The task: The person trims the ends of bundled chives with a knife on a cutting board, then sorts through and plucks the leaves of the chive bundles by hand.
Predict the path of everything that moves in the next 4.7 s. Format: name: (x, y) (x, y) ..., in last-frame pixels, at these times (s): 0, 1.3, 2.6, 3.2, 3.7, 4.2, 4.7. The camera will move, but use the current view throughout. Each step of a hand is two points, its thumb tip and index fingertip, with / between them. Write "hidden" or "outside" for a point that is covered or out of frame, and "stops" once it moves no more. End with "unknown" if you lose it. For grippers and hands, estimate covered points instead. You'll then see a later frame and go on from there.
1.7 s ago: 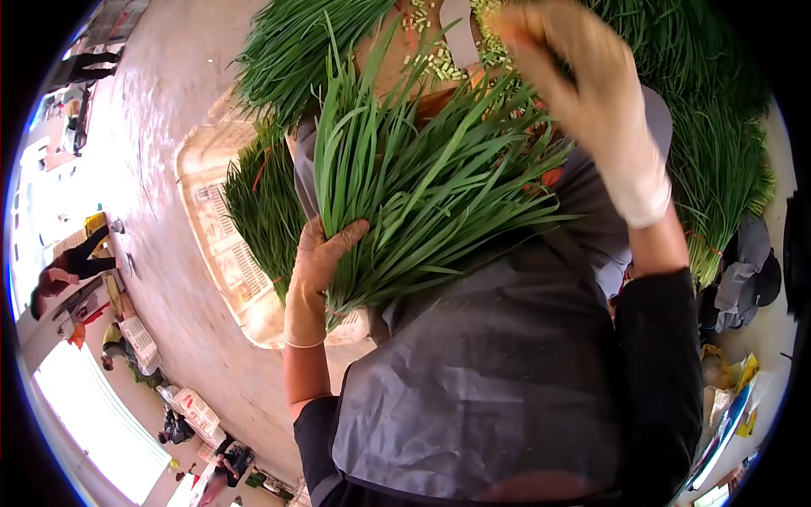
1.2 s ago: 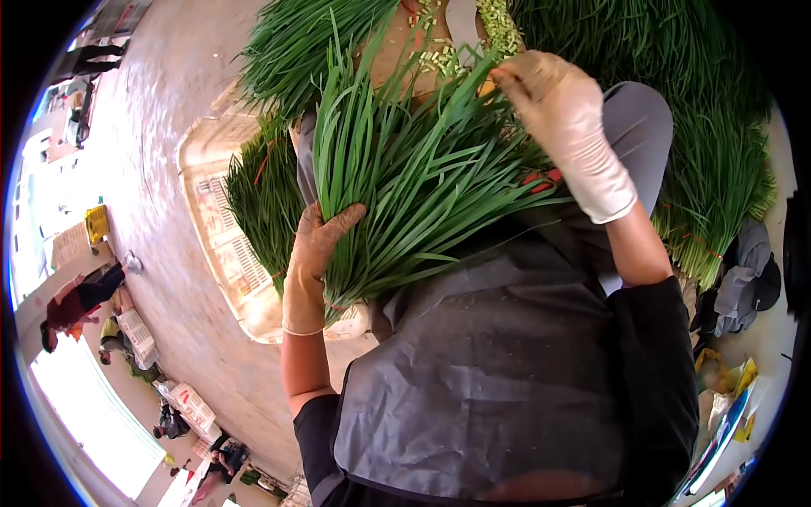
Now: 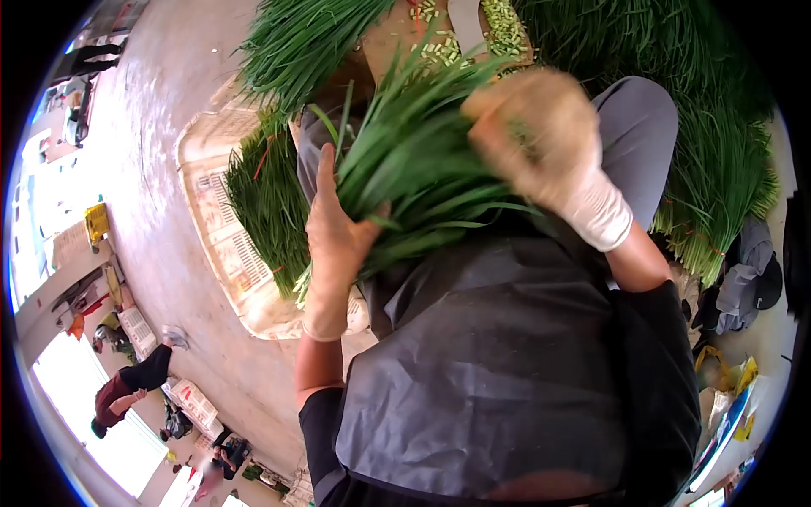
chive bundle with red tie: (405, 177) (359, 175) (373, 183) (372, 182) (373, 178) (367, 193) (367, 190)
left hand: (392, 205)/(326, 151) (327, 177)/(321, 164) (346, 259)/(314, 210) (359, 207)/(328, 171) (333, 186)/(331, 170) stops
right hand: (476, 135)/(476, 97) (399, 146)/(401, 128) (453, 142)/(447, 120) (370, 153)/(369, 153) (528, 55)/(523, 44) (408, 169)/(396, 146) (433, 99)/(425, 74)

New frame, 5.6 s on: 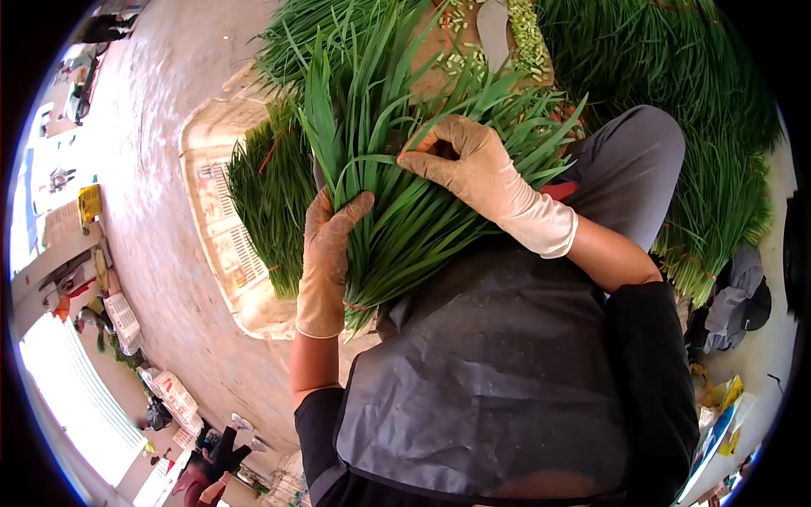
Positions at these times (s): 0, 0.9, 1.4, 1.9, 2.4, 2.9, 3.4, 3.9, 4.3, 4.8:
chive bundle with red tie: (399, 203) (400, 198) (424, 206) (415, 197) (431, 209) (426, 168) (398, 162) (410, 172) (409, 171) (416, 180)
left hand: (369, 197)/(366, 175) (385, 195)/(378, 172) (404, 200)/(393, 172) (400, 195)/(389, 168) (409, 198)/(397, 174) (411, 212)/(340, 138) (344, 159)/(342, 151) (369, 174)/(360, 157) (376, 179)/(366, 161) (383, 187)/(374, 167)
right hand: (408, 161)/(418, 158) (427, 158)/(434, 150) (398, 108)/(377, 88) (434, 135)/(452, 99) (390, 105)/(376, 81) (534, 49)/(532, 35) (574, 98)/(568, 80) (478, 100)/(484, 79) (489, 58)/(500, 51) (410, 126)/(422, 99)

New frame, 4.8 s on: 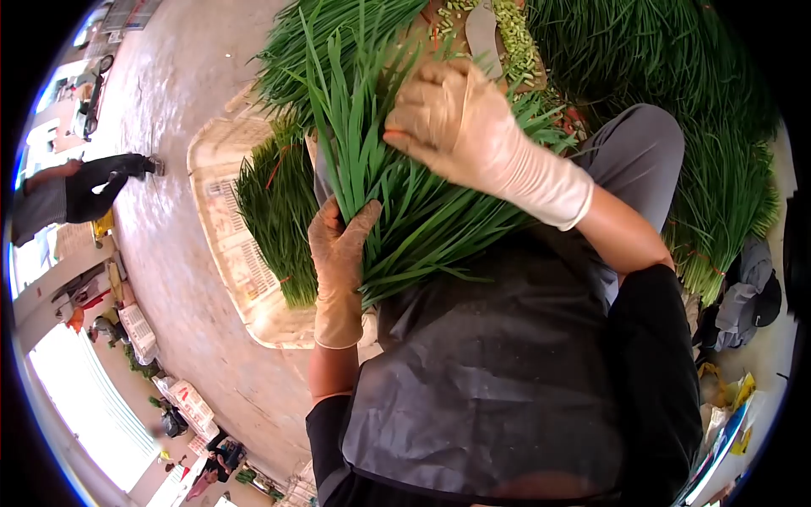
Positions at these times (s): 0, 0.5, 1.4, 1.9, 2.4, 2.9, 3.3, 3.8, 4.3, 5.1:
chive bundle with red tie: (405, 196) (419, 196) (416, 199) (343, 216) (351, 212) hidden (426, 86) (432, 91) (424, 98) (407, 123)
left hand: (374, 205)/(366, 186) (382, 210)/(374, 187) (372, 304)/(312, 217) (319, 261)/(346, 231) (308, 181)/(365, 169) unknown
right hand: (392, 146)/(402, 119) (440, 36)/(437, 18) (548, 91)/(541, 81) (451, 210)/(404, 149) (473, 225)/(371, 178) unknown

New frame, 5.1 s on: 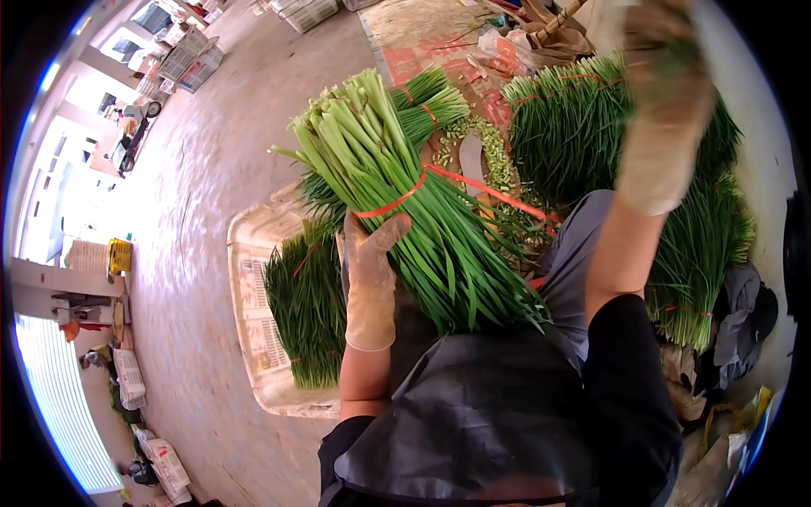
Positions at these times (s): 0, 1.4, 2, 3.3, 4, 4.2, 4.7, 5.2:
chive bundle with red tie: (412, 215) hidden (384, 233) (410, 196) (397, 195) (407, 196) (406, 192) (414, 192)

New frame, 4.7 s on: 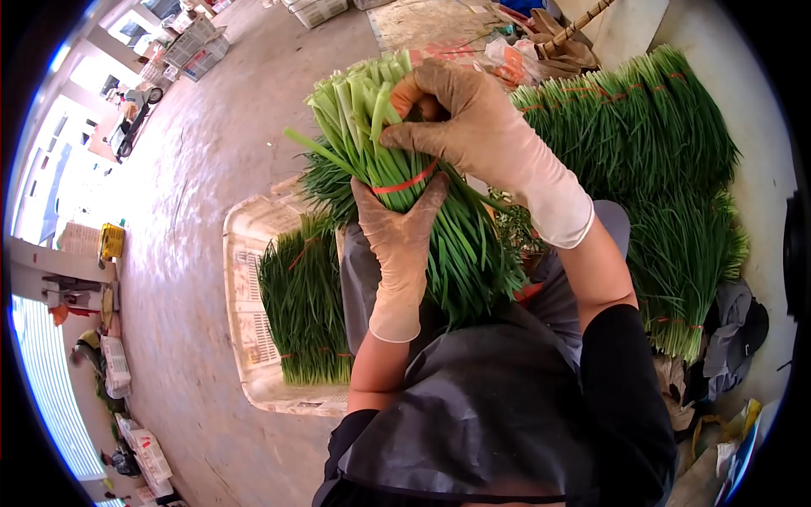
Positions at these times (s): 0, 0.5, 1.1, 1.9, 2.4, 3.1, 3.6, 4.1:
chive bundle with red tie: (418, 190) (426, 191) (429, 174) (436, 143) (389, 158) (301, 224) (298, 224) (312, 150)
left hand: (445, 176)/(387, 147) (451, 173)/(397, 146) (457, 170)/(376, 142) (463, 167)/(408, 105) (422, 173)/(332, 94) (330, 217)/(266, 178) (323, 215)/(263, 176) (234, 46)/(202, 22)
right hand: (395, 142)/(395, 110) (410, 104)/(407, 89) (412, 154)/(439, 71) (517, 163)/(559, 70) (510, 162)/(482, 121) (351, 231)/(369, 176) (478, 103)/(493, 103) (282, 33)/outside

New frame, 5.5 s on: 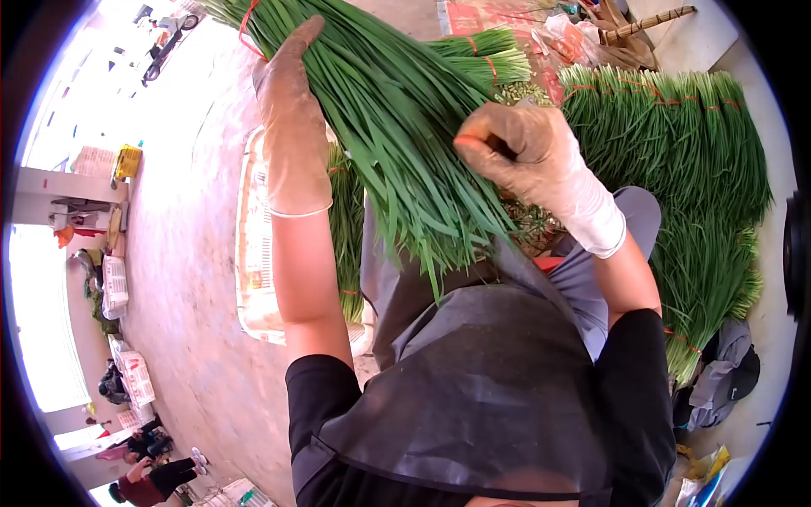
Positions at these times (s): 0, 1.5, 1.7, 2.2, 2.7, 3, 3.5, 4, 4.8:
chive bundle with red tie: (374, 95) (364, 61) (362, 70) (367, 98) (347, 102) (327, 96) (279, 54) (332, 71) (407, 103)
left hand: (312, 26)/(329, 22) (270, 5)/outside (253, 18)/(271, 8) (245, 48)/(264, 36) (235, 89)/(253, 72) (211, 83)/(228, 69) (253, 5)/(206, 42) unknown
right hand: (464, 142)/(473, 140) (529, 165)/(527, 141) (493, 118)/(497, 93) (549, 158)/(554, 149) (445, 202)/(442, 163) (418, 143)/(426, 129) (398, 65)/outside unknown

